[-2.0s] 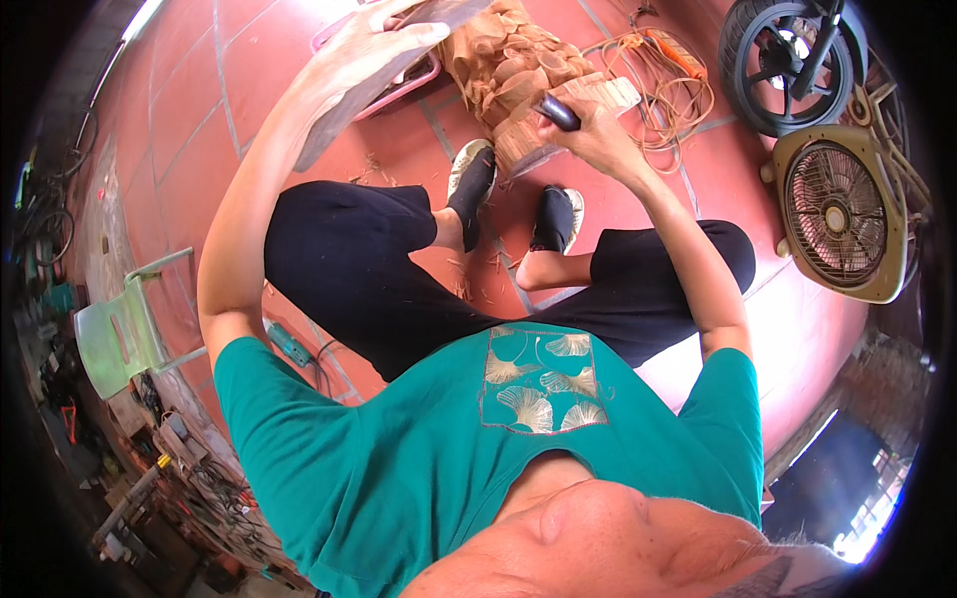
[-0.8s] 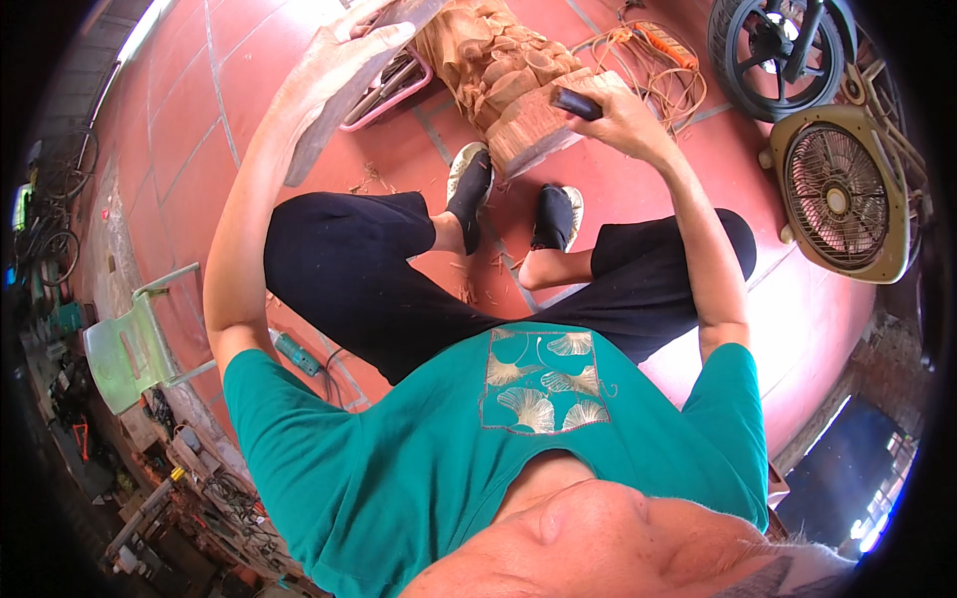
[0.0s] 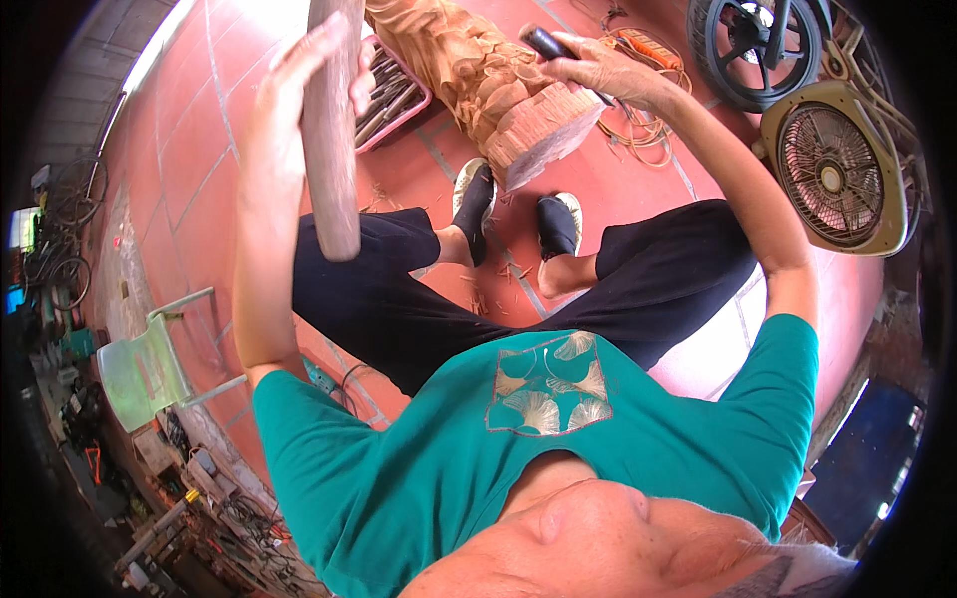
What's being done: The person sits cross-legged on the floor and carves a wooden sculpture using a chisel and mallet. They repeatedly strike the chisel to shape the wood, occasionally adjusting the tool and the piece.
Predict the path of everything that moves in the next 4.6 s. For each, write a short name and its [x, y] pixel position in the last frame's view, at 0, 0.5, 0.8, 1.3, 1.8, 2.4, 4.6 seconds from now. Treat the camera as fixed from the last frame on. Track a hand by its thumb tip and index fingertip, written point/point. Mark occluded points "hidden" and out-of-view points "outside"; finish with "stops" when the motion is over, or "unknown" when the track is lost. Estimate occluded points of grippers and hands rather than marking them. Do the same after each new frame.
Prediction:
long wooden club mallet: [330, 120] [393, 207] [404, 203] [406, 207] [405, 212] [407, 212] [361, 191]
dark-handled chisel: [565, 60] [484, 88] [486, 78] [491, 96] [486, 85] [478, 114] [493, 126]
left hand: [331, 27]/[363, 33] [392, 199]/[406, 187] [416, 201]/[416, 193] [415, 202]/[415, 207] [413, 204]/[414, 202] [417, 204]/[416, 202] [402, 209]/[371, 176]
right hand: [540, 73]/[543, 67] [481, 109]/[462, 87] [475, 97]/[450, 66] [490, 119]/[469, 102] [485, 107]/[459, 82] [487, 133]/[459, 110] [508, 142]/[486, 133]

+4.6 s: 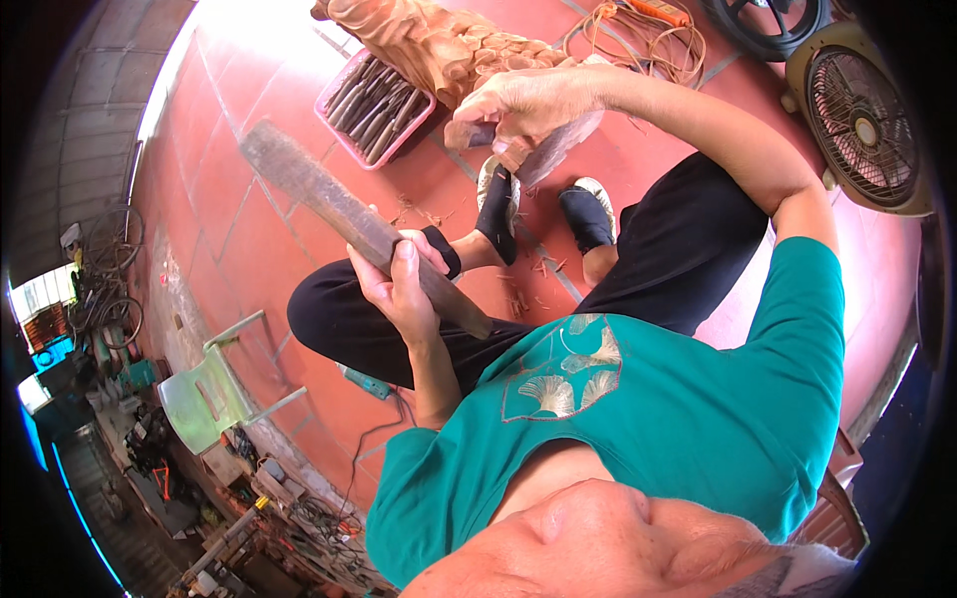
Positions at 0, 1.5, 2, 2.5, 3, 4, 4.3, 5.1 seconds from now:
long wooden club mallet: [363, 229] [431, 200] [411, 206] [350, 242] [340, 252] [416, 209] [370, 235] [462, 200]
dark-handled chisel: [484, 135] [494, 113] [498, 121] [488, 131] [488, 133] [498, 139] stops
left hand: [404, 240]/[373, 210] [453, 219]/[442, 212] [437, 219]/[424, 211] [423, 245]/[381, 217] [402, 261]/[358, 219] [443, 223]/[431, 212] [414, 250]/[383, 211] [476, 229]/[454, 212]
right hand: [505, 147]/[479, 144] [511, 139]/[477, 126] [519, 139]/[492, 129] [511, 148]/[482, 137] [510, 148]/[478, 142] [516, 162]/[493, 148] stops

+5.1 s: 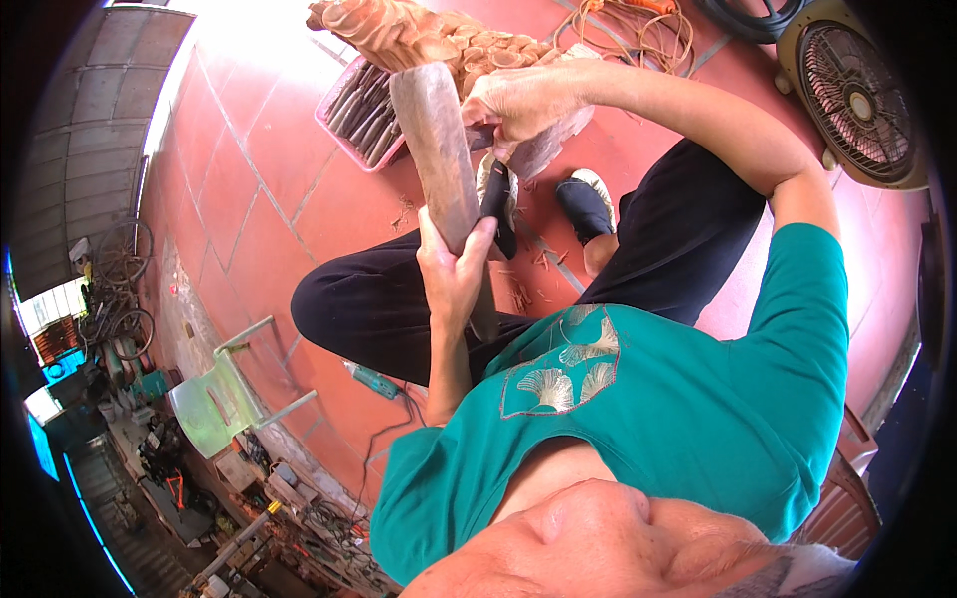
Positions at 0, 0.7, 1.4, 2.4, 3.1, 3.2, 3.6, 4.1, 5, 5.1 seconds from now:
long wooden club mallet: [453, 194] [417, 207] [423, 207] [373, 218] [356, 231] [432, 194] [400, 201] [404, 199] [449, 194] [421, 196]
dark-handled chisel: [483, 136] [507, 104] [472, 98] [462, 115] [455, 123] [456, 122] [479, 107] [478, 114] [479, 123] [475, 125]
left hand: [468, 221]/[446, 206] [440, 219]/[433, 210] [445, 219]/[440, 213] [408, 226]/[380, 195] [408, 223]/[376, 202] [459, 209]/[441, 198] [430, 215]/[414, 204] [434, 217]/[421, 205] [468, 218]/[450, 200] [452, 227]/[430, 203]
right hand: [502, 150]/[477, 142] [516, 123]/[514, 108] [476, 115]/[440, 97] [483, 134]/[435, 126] [476, 141]/[430, 127] [475, 138]/[431, 125] [496, 127]/[453, 119] [490, 127]/[472, 121] [499, 140]/[455, 131] [494, 143]/[449, 134]

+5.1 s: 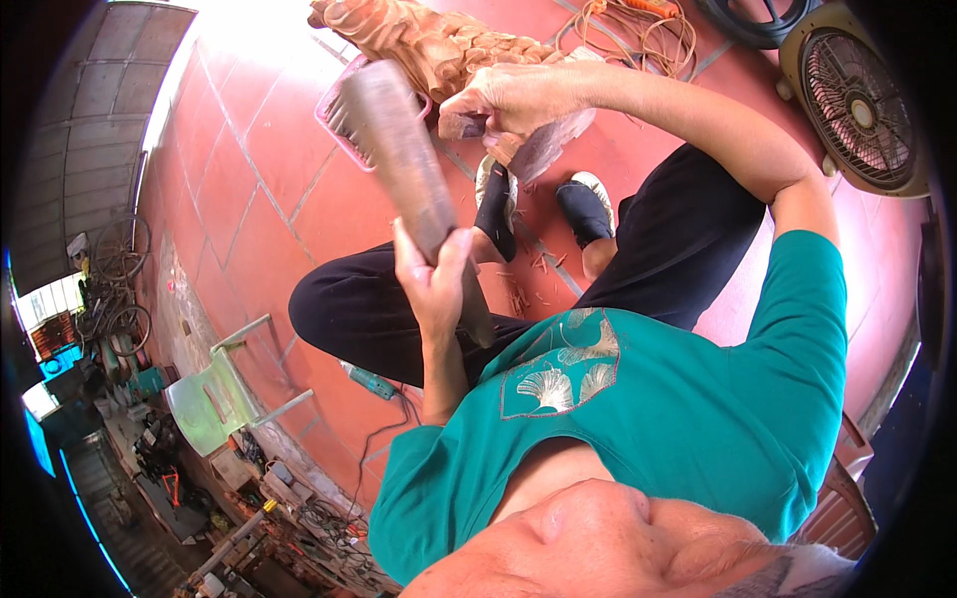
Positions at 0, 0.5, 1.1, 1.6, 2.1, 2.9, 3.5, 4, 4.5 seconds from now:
long wooden club mallet: [422, 199] [438, 200] [410, 201] [387, 217] [390, 219] [406, 204] [414, 203] [450, 190] [409, 213]
dark-handled chisel: [477, 127] [485, 117] [490, 129] [483, 134] [485, 132] [498, 129] [492, 134] [493, 134] [526, 102]
left hand: [452, 230]/[430, 206] [468, 221]/[453, 208] [444, 224]/[429, 214] [447, 230]/[421, 205] [445, 235]/[407, 206] [439, 221]/[424, 210] [459, 229]/[428, 205] [485, 219]/[452, 194] [436, 233]/[418, 199]
right hand: [496, 146]/[450, 136] [504, 138]/[477, 124] [507, 150]/[491, 131] [498, 152]/[473, 138] [505, 150]/[461, 143] [519, 143]/[502, 137] [513, 151]/[469, 144] [512, 147]/[499, 129] [535, 117]/[520, 98]

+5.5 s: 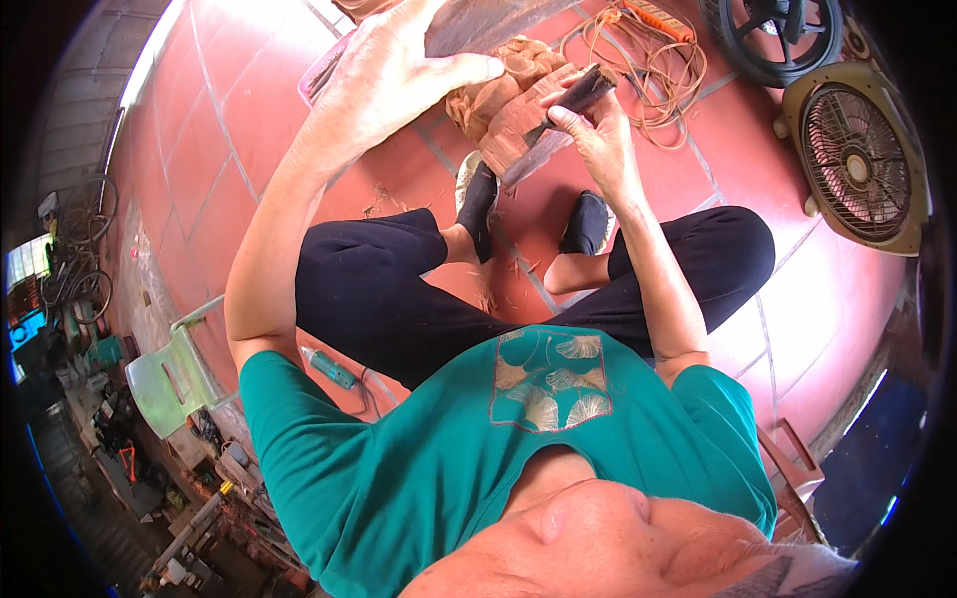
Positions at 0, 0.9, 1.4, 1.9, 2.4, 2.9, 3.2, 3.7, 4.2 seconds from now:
long wooden club mallet: [471, 22] [588, 18] [538, 15] [524, 4] [512, 38] [502, 26] [511, 25] [471, 13] [437, 12]
left hand: [484, 65]/outside [564, 68]/outside [497, 67]/outside [514, 40]/outside [502, 74]/[524, 8] [498, 67]/outside [504, 72]/outside [515, 49]/outside [516, 27]/outside
right hand: [552, 110]/[561, 85] [543, 115]/[550, 91] [536, 114]/[545, 90] [539, 108]/[547, 86] [559, 93]/[562, 78] [564, 86]/[569, 70] [552, 89]/[556, 73] [542, 91]/[547, 77] [539, 91]/[544, 77]

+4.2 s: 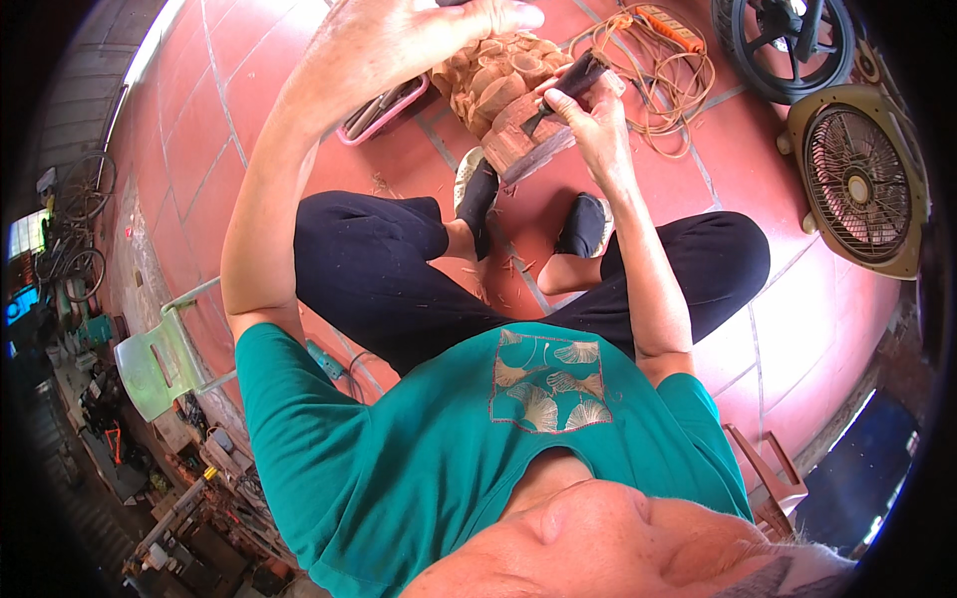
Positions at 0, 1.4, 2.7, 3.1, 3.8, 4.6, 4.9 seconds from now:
long wooden club mallet: [453, 3] [521, 51] [521, 25] [520, 20] outside [497, 0] [531, 12]
dark-handled chisel: [565, 91] [560, 97] [572, 92] [563, 89] [559, 73] [559, 76] [553, 79]
left hand: [532, 24]/outside [526, 67]/[559, 7] [519, 61]/[529, 2] [514, 56]/outside [527, 32]/outside [534, 29]/outside [521, 52]/outside
right hand: [547, 90]/[553, 77] [538, 100]/[548, 87] [554, 86]/[561, 77] [545, 86]/[556, 72] [539, 71]/[548, 62] stops

